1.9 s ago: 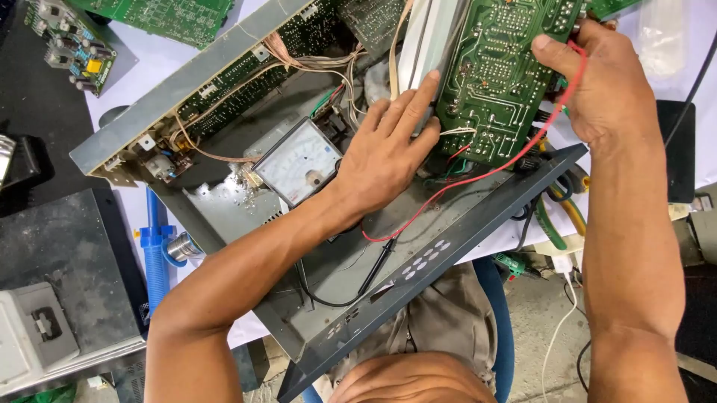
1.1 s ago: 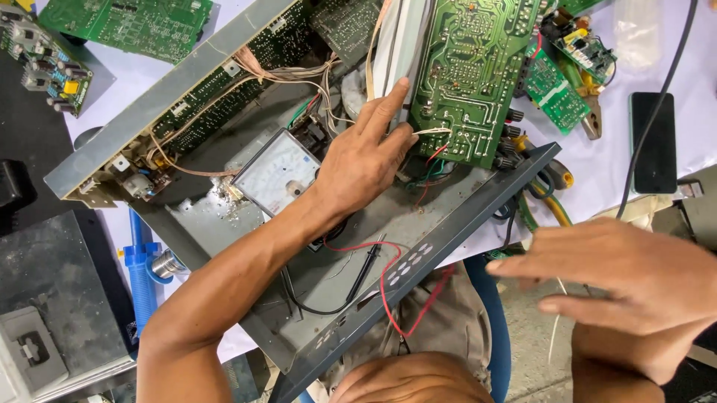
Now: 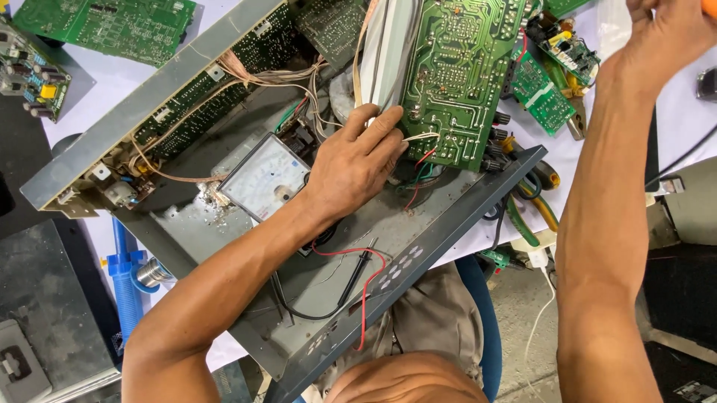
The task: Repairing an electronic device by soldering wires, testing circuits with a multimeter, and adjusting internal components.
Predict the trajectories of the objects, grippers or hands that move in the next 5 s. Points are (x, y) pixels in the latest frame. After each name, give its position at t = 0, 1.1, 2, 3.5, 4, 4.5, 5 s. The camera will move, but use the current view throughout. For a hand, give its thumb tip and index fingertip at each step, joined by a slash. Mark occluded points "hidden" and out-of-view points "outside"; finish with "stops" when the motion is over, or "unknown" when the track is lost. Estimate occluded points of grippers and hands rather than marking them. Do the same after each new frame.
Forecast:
orange soldering iron: hidden (568, 206) (563, 211) (694, 41) hidden hidden hidden
bunch of thin white wires: (420, 137) (423, 138) (425, 136) (425, 135) (424, 136) (427, 136) (403, 111)
left hand: (403, 139)/(394, 142) (399, 137)/(398, 146) (395, 137)/(401, 145) (410, 137)/(399, 138) (406, 137)/(402, 137) (413, 140)/(403, 139) (394, 124)/(396, 117)

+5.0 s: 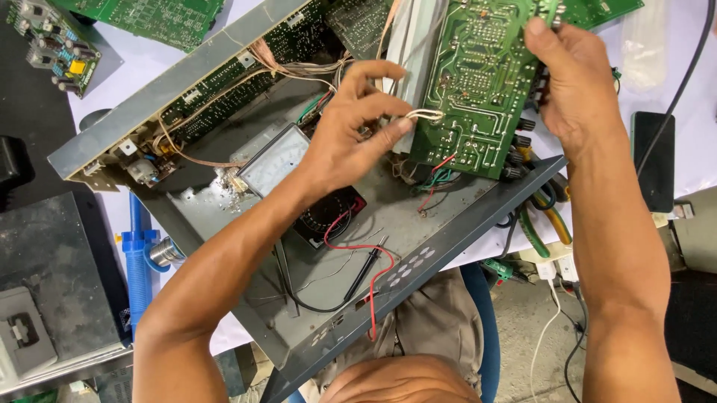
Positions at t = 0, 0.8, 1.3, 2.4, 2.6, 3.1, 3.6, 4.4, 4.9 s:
green amplifier circuit board with heatsink: (476, 81) (509, 88) (502, 89) (393, 253) (383, 254) (374, 256) (377, 253) (379, 255) (383, 256)
bunch of thin white wires: (421, 114) (396, 149) (391, 138) (343, 138) (343, 130) (340, 127) (351, 125) (357, 133) (362, 134)
left hand: (411, 127)/(414, 120) (374, 143)/(371, 132) (372, 129)/(353, 129) (347, 125)/(355, 121) (319, 121)/(349, 112) (327, 118)/(349, 113) (330, 125)/(364, 111) (336, 74)/(334, 82) (337, 75)/(343, 83)
right hand: (529, 27)/(541, 48) (590, 45)/(589, 43) (589, 45)/(587, 29) (455, 272)/(458, 249) (425, 277)/(439, 276) (418, 284)/(419, 274) (444, 266)/(428, 255) (418, 272)/(397, 264) (445, 59)/(434, 57)

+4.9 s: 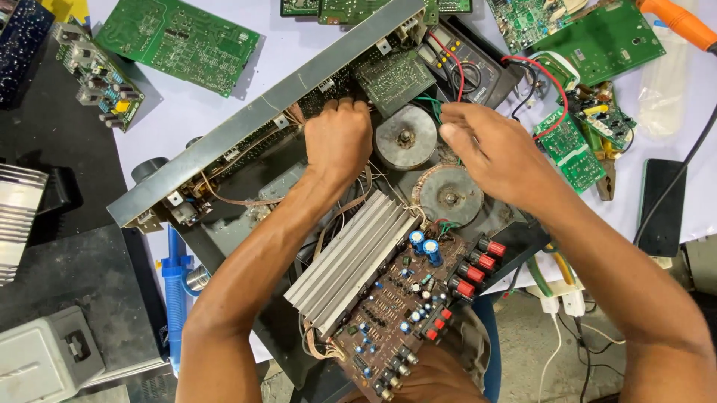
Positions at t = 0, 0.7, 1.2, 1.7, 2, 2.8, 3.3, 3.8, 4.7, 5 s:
green amplifier circuit board with heatsink: (387, 293) (387, 293) (387, 293) (387, 293) (387, 293) (390, 301) (509, 161) (513, 132) stops
bunch of thin white wires: (372, 174) (376, 177) (377, 177) (375, 177) (375, 176) (348, 188) (364, 171) (340, 142) (348, 149) (342, 158)
left hand: (350, 119)/(356, 126) (359, 123)/(360, 121) (353, 112)/(356, 95) (359, 109)/(351, 92) (348, 112)/(355, 85) (345, 183)/(347, 165) (351, 197)/(354, 169) (338, 152)/(347, 160) (347, 166)/(350, 165) (340, 172)/(345, 170)
right hand: (449, 133)/(441, 120) (404, 119)/(419, 107) (410, 128)/(413, 110) (403, 134)/(411, 108) (421, 224)/(417, 188) (434, 344)/(418, 317) (555, 184)/(563, 137) (557, 131)/(570, 142) (566, 124)/(572, 145) (564, 124)/(597, 157)

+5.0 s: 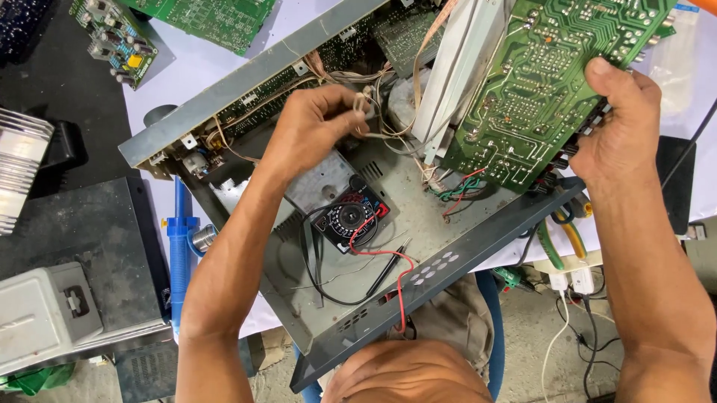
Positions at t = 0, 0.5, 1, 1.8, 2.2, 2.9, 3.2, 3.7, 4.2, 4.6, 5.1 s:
green amplifier circuit board with heatsink: (536, 90) (494, 90) (486, 93) (470, 101) (461, 100) (462, 111) stops
red multimeter probe with lead: (402, 316) (402, 316) (402, 316) (402, 316) (402, 316) (402, 316) (402, 316) (393, 266) (408, 282) (415, 316) (398, 287)
black multimeter probe with lead: (384, 273) (384, 273) (384, 273) (384, 273) (384, 273) (384, 273) (384, 273) (379, 276) (344, 316) (379, 306) (368, 277)
bunch of thin white wires: (365, 106) (354, 85) (437, 134) (394, 130) (387, 129) (362, 160) stops
left hand: (364, 119)/(369, 117) (355, 83)/(359, 86) (450, 141)/(420, 103) (421, 122)/(414, 69) (410, 120)/(403, 65) (344, 191)/(355, 139) (325, 226)/(326, 199) (303, 237)/(288, 254) (362, 355)/(365, 283) (413, 333)/(415, 297) (379, 279)/(393, 277)
right hand: (589, 73)/(620, 108) (541, 59)/(544, 65) (528, 63)/(579, 92) (526, 75)/(550, 22) (505, 90)/(559, 36) (513, 95)/(544, 31) (537, 108)/(585, 77) (384, 339)/(376, 319) (392, 332)/(420, 311) (418, 295)/(430, 295) (387, 327)/(385, 286)

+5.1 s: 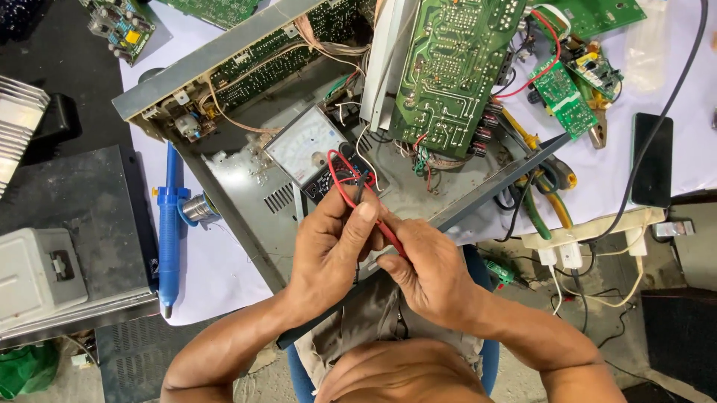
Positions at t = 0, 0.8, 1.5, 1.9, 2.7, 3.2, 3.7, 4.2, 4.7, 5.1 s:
red multimeter probe with lead: (389, 235) (452, 151) (537, 110) (500, 110) (497, 125) (508, 109) (491, 118) stops
black multimeter probe with lead: (358, 224) (414, 226) (373, 107) (408, 109) (414, 140) (408, 138) (403, 142) stops
left hand: (368, 207)/(383, 211) (418, 225)/(429, 203) (391, 104)/(374, 94) (428, 102)/(413, 95) (439, 124)/(445, 108) (428, 125)/(430, 108) (420, 131)/(422, 118) stops
right hand: (377, 259)/(375, 223) (437, 159)/(409, 152) (522, 100)/(521, 89) (473, 104)/(471, 91) (465, 120)/(462, 108) (476, 105)/(484, 80) (462, 111)/(464, 106) stops

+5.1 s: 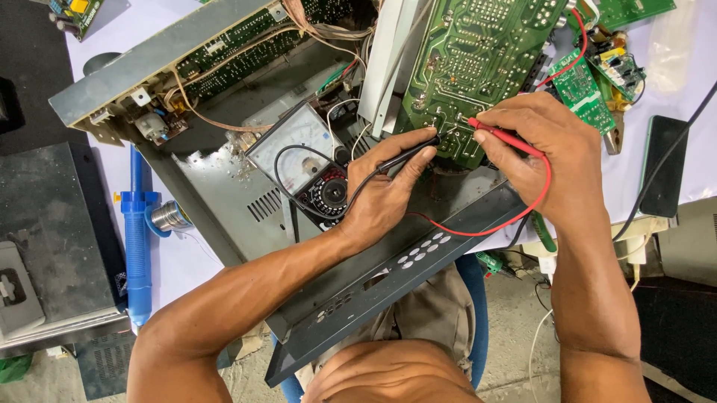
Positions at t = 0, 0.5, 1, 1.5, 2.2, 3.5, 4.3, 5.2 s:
red multimeter probe with lead: (506, 137) (507, 138) (506, 138) (507, 138) (505, 139) (503, 139) (521, 134) (518, 132)
black multimeter probe with lead: (408, 154) (408, 153) (410, 154) (409, 154) (396, 145) (394, 133) stops
left hand: (430, 150)/(433, 132) (430, 151)/(433, 132) (431, 150)/(433, 132) (431, 150)/(434, 131) (420, 140)/(420, 123) (409, 129)/(412, 104) stops
right hand: (476, 132)/(479, 121) (476, 132)/(480, 120) (476, 131)/(478, 123) (475, 130)/(478, 123) (475, 132)/(480, 123) (476, 130)/(480, 121) (490, 121)/(495, 116) (490, 120)/(492, 114)

